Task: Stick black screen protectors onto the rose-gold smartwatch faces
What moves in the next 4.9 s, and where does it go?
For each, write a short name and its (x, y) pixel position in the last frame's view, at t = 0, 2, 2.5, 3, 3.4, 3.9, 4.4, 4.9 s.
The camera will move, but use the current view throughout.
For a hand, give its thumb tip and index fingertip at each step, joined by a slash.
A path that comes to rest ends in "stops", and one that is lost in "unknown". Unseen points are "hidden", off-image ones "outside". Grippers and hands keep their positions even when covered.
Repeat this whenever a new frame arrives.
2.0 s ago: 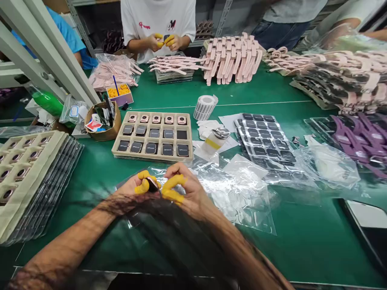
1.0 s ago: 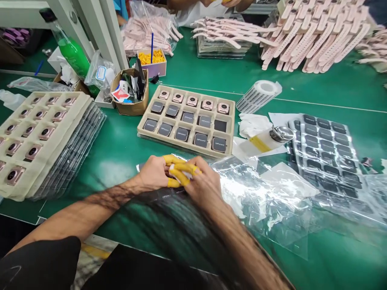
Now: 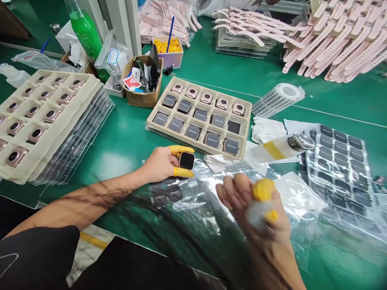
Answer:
rose-gold smartwatch body: (187, 160) (182, 161) (235, 120) (235, 125) stops
rose-gold smartwatch body: (238, 109) (238, 109) (238, 109) (245, 101) (202, 169) (189, 160) (189, 169) (187, 172)
small white wiping cloth: (216, 164) (216, 164) (216, 164) (216, 164) (216, 164) (216, 164) (202, 174) (193, 175)
clear sheet of black screen protectors: (167, 192) (167, 192) (168, 175) (168, 185) (167, 192) stops
black screen protector: (258, 216) (182, 160) (236, 119) (235, 125) stops
left hand: (195, 178)/(193, 154) (190, 149)/(179, 152) (239, 120)/(235, 115) (245, 102)/(246, 103) (220, 176)/(205, 158) (200, 177)/(191, 155) (193, 185)/(194, 164) (190, 185)/(192, 167)
right hand: (246, 194)/(235, 197) (191, 172)/(188, 171) (177, 180)/(176, 183) unknown

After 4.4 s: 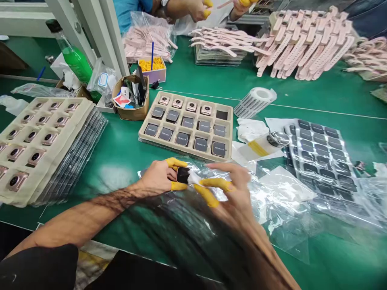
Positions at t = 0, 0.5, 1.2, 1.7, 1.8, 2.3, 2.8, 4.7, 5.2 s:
rose-gold smartwatch body: (183, 175) (181, 177) (180, 168) (180, 165) (185, 176) (185, 183) (185, 182) (222, 115) (222, 115)
rose-gold smartwatch body: (206, 110) (206, 110) (206, 110) (206, 110) (206, 110) (206, 110) (206, 110) (210, 104) (187, 181)
small white wiping cloth: (194, 178) (187, 180) (204, 166) stops
black screen protector: hidden hidden hidden hidden (221, 211) (186, 183) (186, 182) (222, 113) (222, 113)
left hand: (187, 190)/(186, 169) (185, 190)/(186, 172) (188, 183)/(184, 164) (187, 181)/(183, 161) (190, 191)/(187, 170) (189, 195)/(189, 176) (189, 195)/(189, 176) (209, 103)/(210, 103) (200, 183)/(193, 174)
right hand: (198, 179)/(197, 180) (190, 175)/(188, 177) (174, 193)/(174, 189) unknown

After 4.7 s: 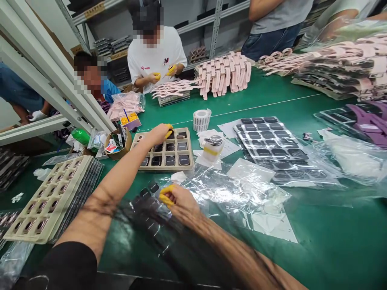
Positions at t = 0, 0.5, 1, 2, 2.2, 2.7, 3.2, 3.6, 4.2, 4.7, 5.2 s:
rose-gold smartwatch body: (169, 135) (159, 193) (161, 186) (165, 188) (163, 185) (162, 185) (162, 185) (169, 196) (170, 199) (169, 199) (167, 195)
small white wiping cloth: (178, 177) (178, 177) (175, 180) (166, 183) (168, 180) stops
black screen protector: hidden hidden hidden hidden hidden hidden (157, 229) (166, 194) stops
left hand: (168, 134)/(171, 133) (161, 190)/(166, 187) (164, 196)/(162, 180) (166, 201)/(165, 183) (165, 199)/(163, 182) (164, 199)/(163, 180) (164, 196)/(162, 180) (168, 207)/(170, 190) stops
right hand: (165, 192)/(160, 192) (170, 195)/(168, 195) (179, 182)/(180, 183) (168, 189)/(167, 186) (159, 223)/(151, 214) (155, 219)/(149, 212) (160, 215)/(157, 217) (165, 195)/(172, 190) (163, 196)/(171, 191) (164, 195)/(171, 191) (164, 192)/(170, 190)

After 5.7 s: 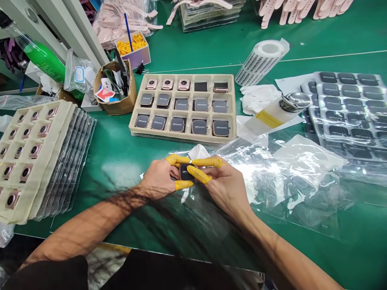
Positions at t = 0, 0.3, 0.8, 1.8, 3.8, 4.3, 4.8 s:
rose-gold smartwatch body: (186, 172) (186, 171) (187, 172) (187, 172) (199, 87) stops
rose-gold smartwatch body: (184, 85) (184, 85) (184, 85) (184, 85) (179, 110) (181, 168) (180, 158)
clear sheet of black screen protectors: (169, 202) (169, 202) (169, 202) (169, 202) (179, 198) (169, 195) (169, 195)
black screen protector: (187, 172) (186, 171) (188, 172) (188, 172) (199, 86) stops
left hand: (191, 186)/(190, 164) (193, 185)/(189, 163) (192, 187)/(189, 164) (191, 186)/(189, 165) (196, 105)/(189, 111) (196, 188)/(189, 155) (190, 175)/(181, 152)
right hand: (190, 168)/(192, 167) (189, 172)/(192, 170) (188, 170)/(194, 166) (186, 168)/(193, 164) (200, 169)/(193, 157) (188, 170)/(180, 162) (211, 167)/(207, 161)

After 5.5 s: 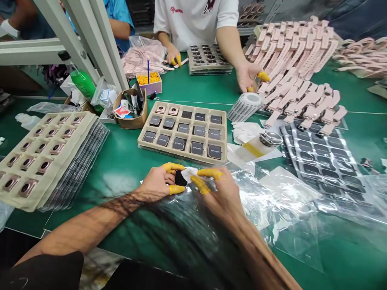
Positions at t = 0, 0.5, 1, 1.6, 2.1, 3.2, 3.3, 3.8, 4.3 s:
rose-gold smartwatch body: (181, 178) (181, 179) (178, 179) (174, 178) (174, 180) (174, 164) (174, 164) (183, 178) (184, 182)
small white wiping cloth: (189, 174) (182, 182) (179, 176) (176, 177) (175, 180) (201, 165) stops
clear sheet of black screen protectors: (166, 205) (166, 205) (166, 205) (166, 205) (166, 205) (168, 192) (168, 193) (168, 205) (168, 205)
black screen protector: hidden hidden hidden hidden hidden (180, 188) (180, 190) (188, 187) (185, 183)
left hand: (186, 193)/(185, 171) (185, 194)/(187, 174) (183, 192)/(184, 174) (185, 193)/(187, 174) (186, 193)/(186, 174) (182, 178)/(179, 161) (182, 177)/(179, 160) (186, 193)/(186, 173) (183, 194)/(187, 176)
right hand: (197, 177)/(194, 175) (188, 183)/(181, 180) (183, 177)/(182, 176) (182, 179)/(181, 177) (183, 179)/(182, 177) (183, 181)/(180, 179) (186, 180)/(179, 181) (192, 181)/(195, 180) (185, 178)/(189, 176)

